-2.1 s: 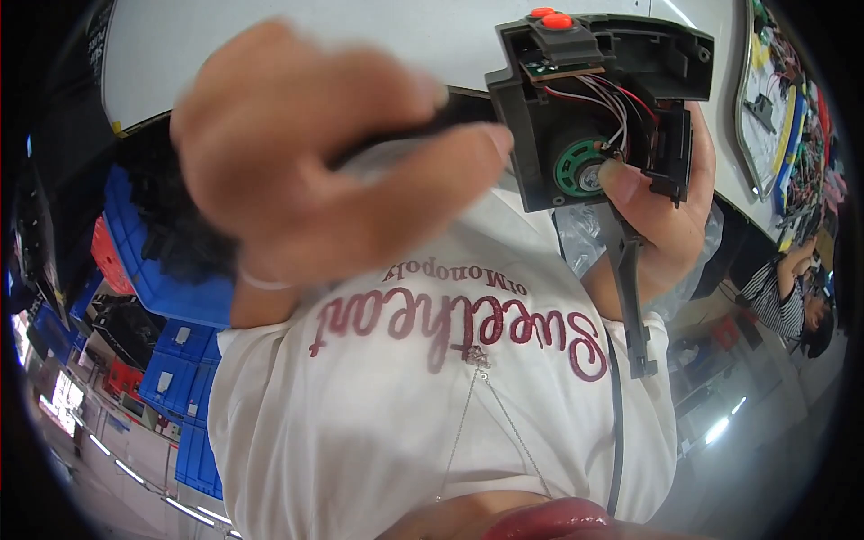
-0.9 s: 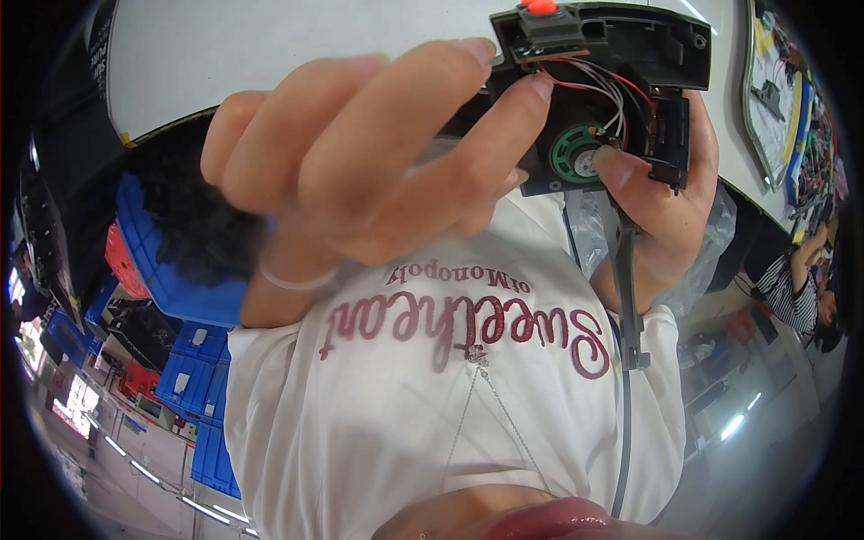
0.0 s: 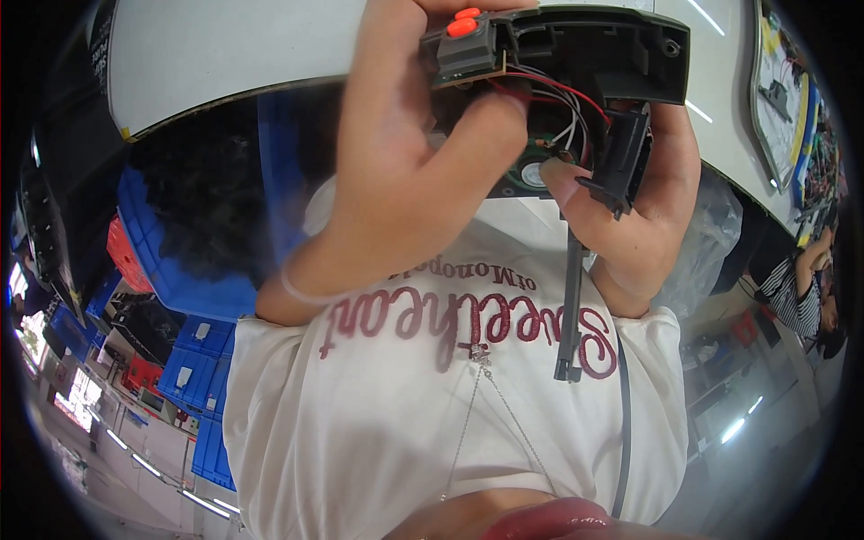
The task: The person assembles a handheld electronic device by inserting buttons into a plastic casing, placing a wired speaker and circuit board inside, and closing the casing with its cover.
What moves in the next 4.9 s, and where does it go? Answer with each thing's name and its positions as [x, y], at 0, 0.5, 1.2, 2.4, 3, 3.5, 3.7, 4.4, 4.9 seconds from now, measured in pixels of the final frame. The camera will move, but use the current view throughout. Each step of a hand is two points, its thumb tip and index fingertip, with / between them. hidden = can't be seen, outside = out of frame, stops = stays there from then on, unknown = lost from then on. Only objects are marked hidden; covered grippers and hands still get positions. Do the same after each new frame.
dark gray plastic casing with long rail: [560, 115] [557, 107] [550, 117] [561, 111] [569, 108] [568, 110] [572, 113] [555, 115] [529, 89]
wired green speaker with circuit board and battery holder: [553, 135] [547, 131] [540, 140] [559, 131] [564, 126] [558, 129] [563, 132] [543, 125] [529, 93]
left hand: [497, 115]/outside [510, 122]/outside [422, 151]/outside [468, 161]/outside [501, 134]/outside [476, 151]/outside [475, 145]/outside [430, 168]/outside [327, 15]/outside
right hand: [561, 176]/[607, 59] [561, 171]/[617, 58] [563, 181]/[613, 63] [538, 178]/[545, 36] [541, 173]/[543, 46] [574, 165]/[584, 66] [578, 169]/[590, 68] [570, 163]/[554, 58] [561, 138]/[509, 67]

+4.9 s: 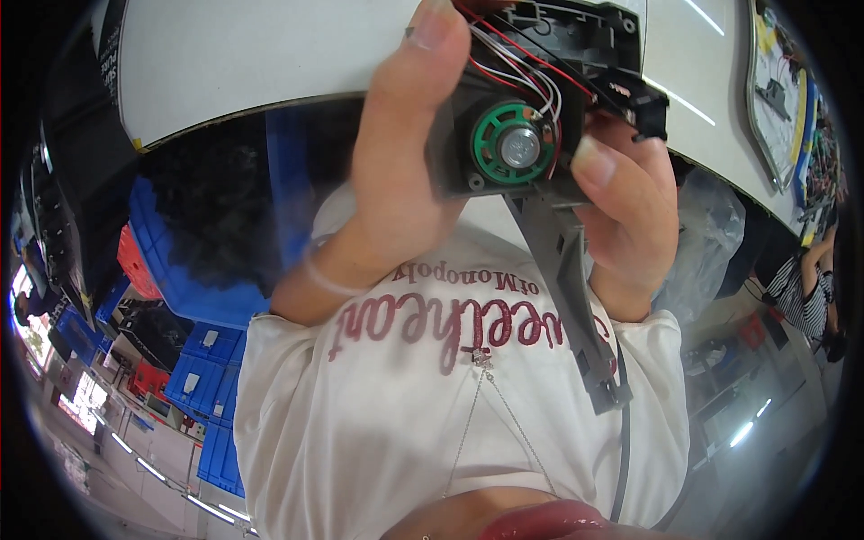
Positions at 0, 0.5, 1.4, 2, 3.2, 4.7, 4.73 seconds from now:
dark gray plastic casing with long rail: [527, 101] [515, 83] [500, 110] [510, 113] [530, 122] [539, 150] [539, 150]
wired green speaker with circuit board and battery holder: [527, 105] [519, 79] [506, 112] [521, 112] [543, 122] [558, 121] [558, 118]
left hand: [333, 34]/[468, 2] [459, 95]/[463, 11] [477, 165]/[422, 16] [500, 153]/[445, 7] [543, 172]/[511, 19] [556, 180]/[536, 27] [557, 181]/[537, 27]
right hand: [557, 148]/[509, 79] [577, 151]/[546, 75] [594, 209]/[552, 134] [614, 188]/[567, 121] [603, 198]/[613, 114] [668, 189]/[631, 132] [685, 197]/[653, 142]

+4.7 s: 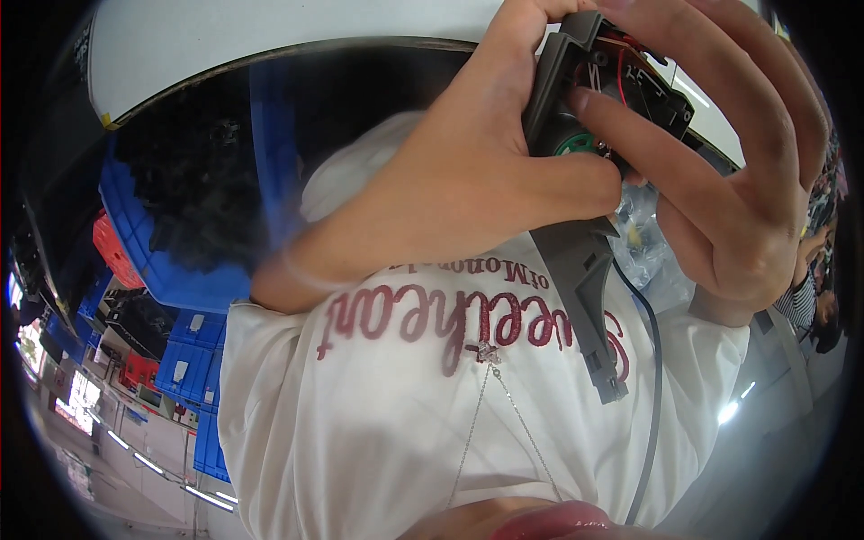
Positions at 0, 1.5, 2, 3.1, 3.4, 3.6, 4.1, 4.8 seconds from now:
dark gray plastic casing with long rail: [574, 121] [567, 96] [563, 96] [574, 109] [564, 118] [564, 107] [559, 94] [563, 89]
wired green speaker with circuit board and battery holder: [597, 89] [579, 95] [581, 96] [588, 116] [580, 122] [584, 110] [615, 58] [573, 90]
left hand: [602, 157]/outside [580, 140]/outside [593, 145]/outside [587, 154]/outside [600, 185]/outside [591, 180]/outside [553, 165]/outside [544, 155]/outside
right hand: [714, 185]/[689, 126] [696, 152]/[718, 98] [676, 100]/[689, 61] [674, 89]/[695, 63] [673, 119]/[703, 85] [663, 57]/outside [575, 59]/outside [657, 115]/outside

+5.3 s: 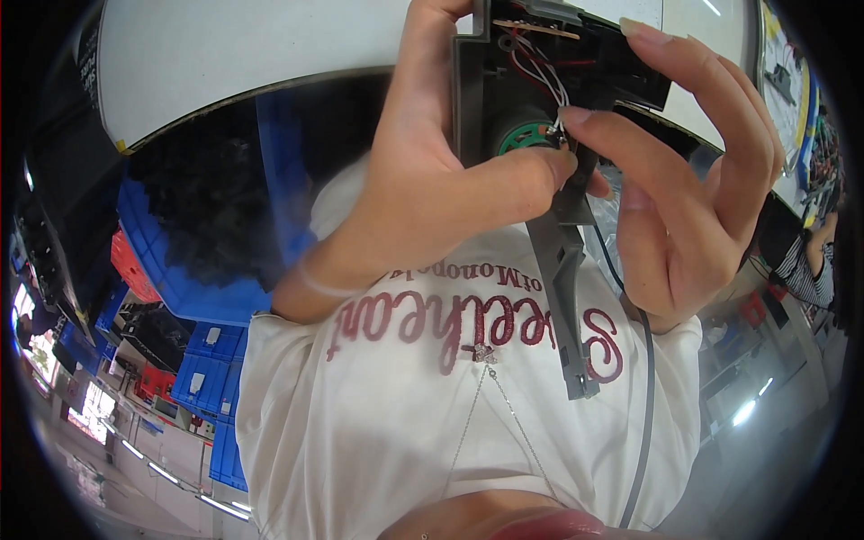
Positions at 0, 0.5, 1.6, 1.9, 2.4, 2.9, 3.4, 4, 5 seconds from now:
dark gray plastic casing with long rail: [529, 105] [544, 108] [559, 77] [564, 70] [531, 51] [461, 45] [463, 43] [468, 49] [504, 66]
wired green speaker with circuit board and battery holder: [543, 105] [556, 108] [565, 80] [570, 72] [537, 51] [467, 44] [470, 36] [469, 41] hidden
dark gray plastic casing cover: hidden hidden hidden hidden [674, 223] outside [635, 3] outside [598, 110]
left hand: [528, 176]/outside [538, 178]/[566, 30] [568, 132]/outside [549, 119]/outside [521, 92]/outside [453, 79]/outside [474, 81]/outside [483, 89]/outside [592, 150]/outside
right hand: [635, 172]/[594, 127] [695, 214]/[671, 165] [572, 122]/[573, 115] [589, 112]/[598, 104] [695, 235]/[693, 195] [690, 52]/outside [640, 15]/outside outside [656, 196]/[557, 6]

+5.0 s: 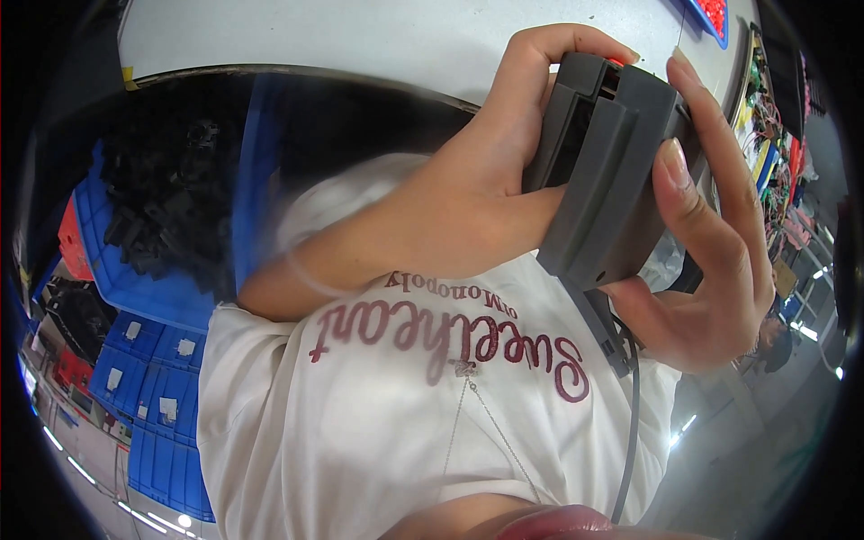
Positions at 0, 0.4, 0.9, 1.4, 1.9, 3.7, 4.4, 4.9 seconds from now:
dark gray plastic casing with long rail: [567, 135] [554, 153] [532, 158] [373, 37] [287, 39] hidden hidden hidden
dark gray plastic casing cover: [618, 182] [600, 188] [575, 187] outside outside hidden hidden hidden
left hand: [613, 210]/[620, 47] [583, 335]/[611, 52] [547, 242]/[544, 114] outside unknown
right hand: [638, 246]/[655, 134] [576, 306]/[607, 177] [585, 245]/[609, 107] [471, 323]/outside unknown

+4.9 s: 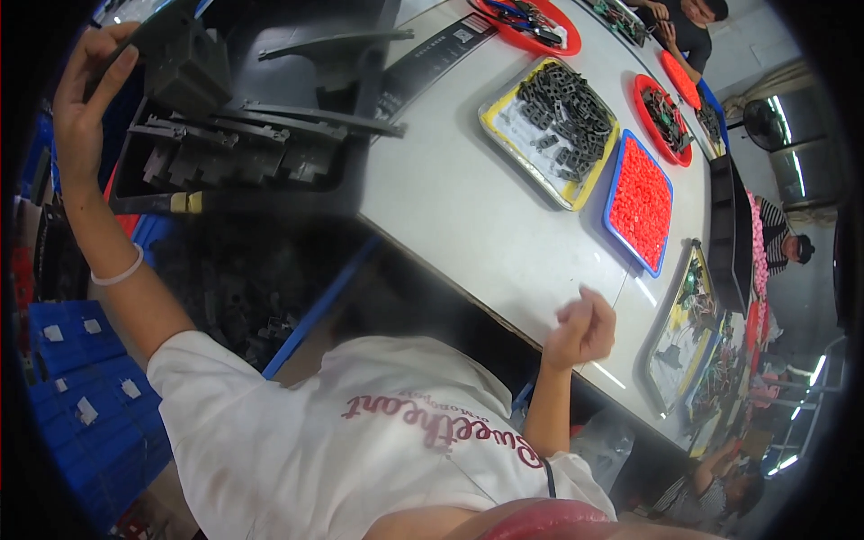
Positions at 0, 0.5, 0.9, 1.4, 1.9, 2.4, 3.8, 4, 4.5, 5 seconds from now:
dark gray plastic casing with long rail: [182, 65] [216, 68] [280, 50] [309, 66] [302, 75] hidden [316, 70] [286, 86] [264, 72] [340, 73]
dark gray plastic casing cover: [196, 78] [223, 79] [280, 66] [307, 80] [301, 88] hidden [323, 79] [291, 95] [263, 82] [336, 92]
assembled gray device with long rail: [333, 59] [334, 62] [340, 52] [329, 76] [329, 76] [329, 76] [329, 76] [329, 76] hidden hidden
small dark plastic casing half: hidden hidden hidden hidden hidden hidden [275, 291] [272, 301] [306, 302] [368, 330]
left hand: [123, 52]/[121, 60] [182, 12]/[142, 24] [262, 22]/[238, 16] [273, 43]/[265, 35] [276, 56]/[273, 37] unknown
right hand: [580, 303]/[581, 288] [341, 38]/[347, 28] [370, 34]/[379, 28] [381, 49]/[372, 25] [391, 57]/[382, 37] [524, 127]/[512, 80] [260, 59]/[266, 45] [273, 64]/[279, 52] [302, 57]/[304, 44] [385, 105]/[381, 55]

